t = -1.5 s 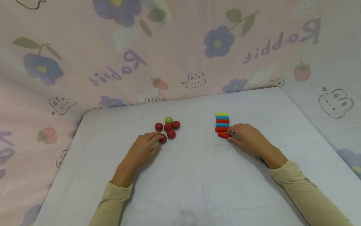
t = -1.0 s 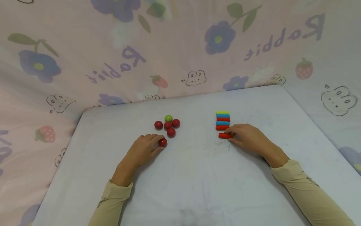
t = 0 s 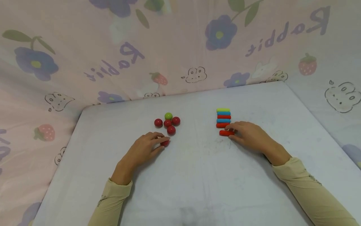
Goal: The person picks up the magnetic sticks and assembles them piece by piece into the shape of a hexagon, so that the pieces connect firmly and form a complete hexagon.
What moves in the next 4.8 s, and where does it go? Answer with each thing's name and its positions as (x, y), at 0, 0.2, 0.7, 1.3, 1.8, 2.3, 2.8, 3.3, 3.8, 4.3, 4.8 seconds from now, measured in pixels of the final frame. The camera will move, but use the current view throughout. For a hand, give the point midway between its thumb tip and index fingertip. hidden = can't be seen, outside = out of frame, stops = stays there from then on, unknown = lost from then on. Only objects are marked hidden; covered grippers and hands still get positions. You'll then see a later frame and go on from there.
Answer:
red magnetic stick: (226, 133) (226, 133) (225, 135) (211, 137) (198, 140) (196, 142) (187, 143) (176, 144) stops
right hand: (231, 135) (230, 135) (230, 135) (216, 139) (201, 143) (200, 145) (191, 144) (179, 146) stops

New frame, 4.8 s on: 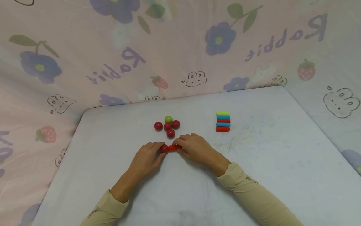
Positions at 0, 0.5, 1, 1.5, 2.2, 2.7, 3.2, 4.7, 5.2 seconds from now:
red magnetic ball: (175, 124) (175, 124) (175, 124) (177, 127) (177, 128) (178, 128) (185, 130) (187, 142) (187, 142)
right hand: (178, 149) (182, 140) (181, 124) (178, 128) (177, 129) (178, 129) (185, 132) (187, 143) (188, 144)

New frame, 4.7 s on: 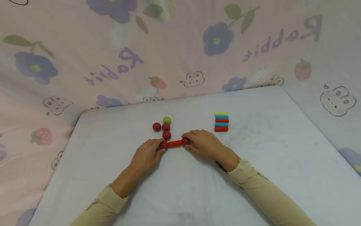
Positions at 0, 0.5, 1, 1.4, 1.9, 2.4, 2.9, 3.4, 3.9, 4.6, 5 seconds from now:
red magnetic stick: (221, 129) (221, 129) (221, 129) (221, 129) (221, 129) (221, 129) (221, 129) (221, 131) (222, 131) (222, 130) (214, 131)
right hand: (186, 144) (187, 144) (187, 145) (187, 144) (187, 144) (210, 131) (224, 130) (226, 134) (225, 133) (225, 132) (217, 133)

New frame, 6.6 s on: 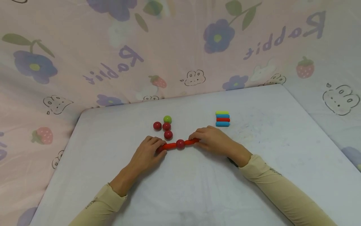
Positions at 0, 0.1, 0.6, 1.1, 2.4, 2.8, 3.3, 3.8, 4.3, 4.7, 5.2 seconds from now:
red magnetic ball: (180, 144) (179, 145) (174, 147) stops
red magnetic stick: (191, 142) (190, 143) (185, 144) stops
red magnetic ball: (168, 135) (168, 135) (168, 135) (168, 135) (168, 135) (170, 135) (169, 137) (170, 138) (170, 138) (174, 134) (189, 133)
right hand: (194, 144) (192, 145) (187, 146) (188, 142) (173, 136) (174, 136) (172, 138) (172, 139) (172, 139) (175, 135) (190, 134)

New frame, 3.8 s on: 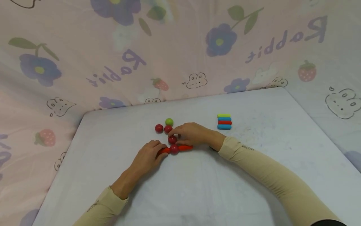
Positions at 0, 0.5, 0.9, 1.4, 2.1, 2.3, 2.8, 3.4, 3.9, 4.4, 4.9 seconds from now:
red magnetic ball: (172, 140) (172, 140) (176, 136) (191, 136) (200, 139) (199, 142) (199, 142) (197, 144) stops
left hand: (168, 153) (168, 153) (167, 153) (167, 153) (167, 153) (167, 152) (168, 152) (168, 152) (170, 152) (177, 149) (177, 150)
right hand: (174, 141) (174, 141) (176, 138) (192, 137) (200, 140) (201, 143) (201, 144) (198, 146) stops

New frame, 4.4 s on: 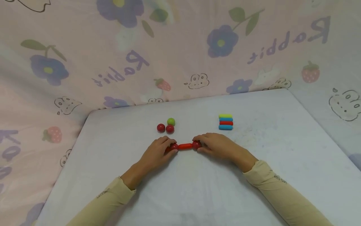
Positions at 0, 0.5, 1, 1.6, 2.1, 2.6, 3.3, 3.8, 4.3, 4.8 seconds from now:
blue magnetic stick: (226, 127) (226, 127) (226, 127) (225, 133) (225, 133) (224, 133) (219, 134) (215, 136) (205, 141) (203, 142)
right hand: (198, 147) (200, 147) (224, 132) (226, 134) (226, 135) (226, 136) (221, 138) (216, 140) (206, 144) (204, 145)

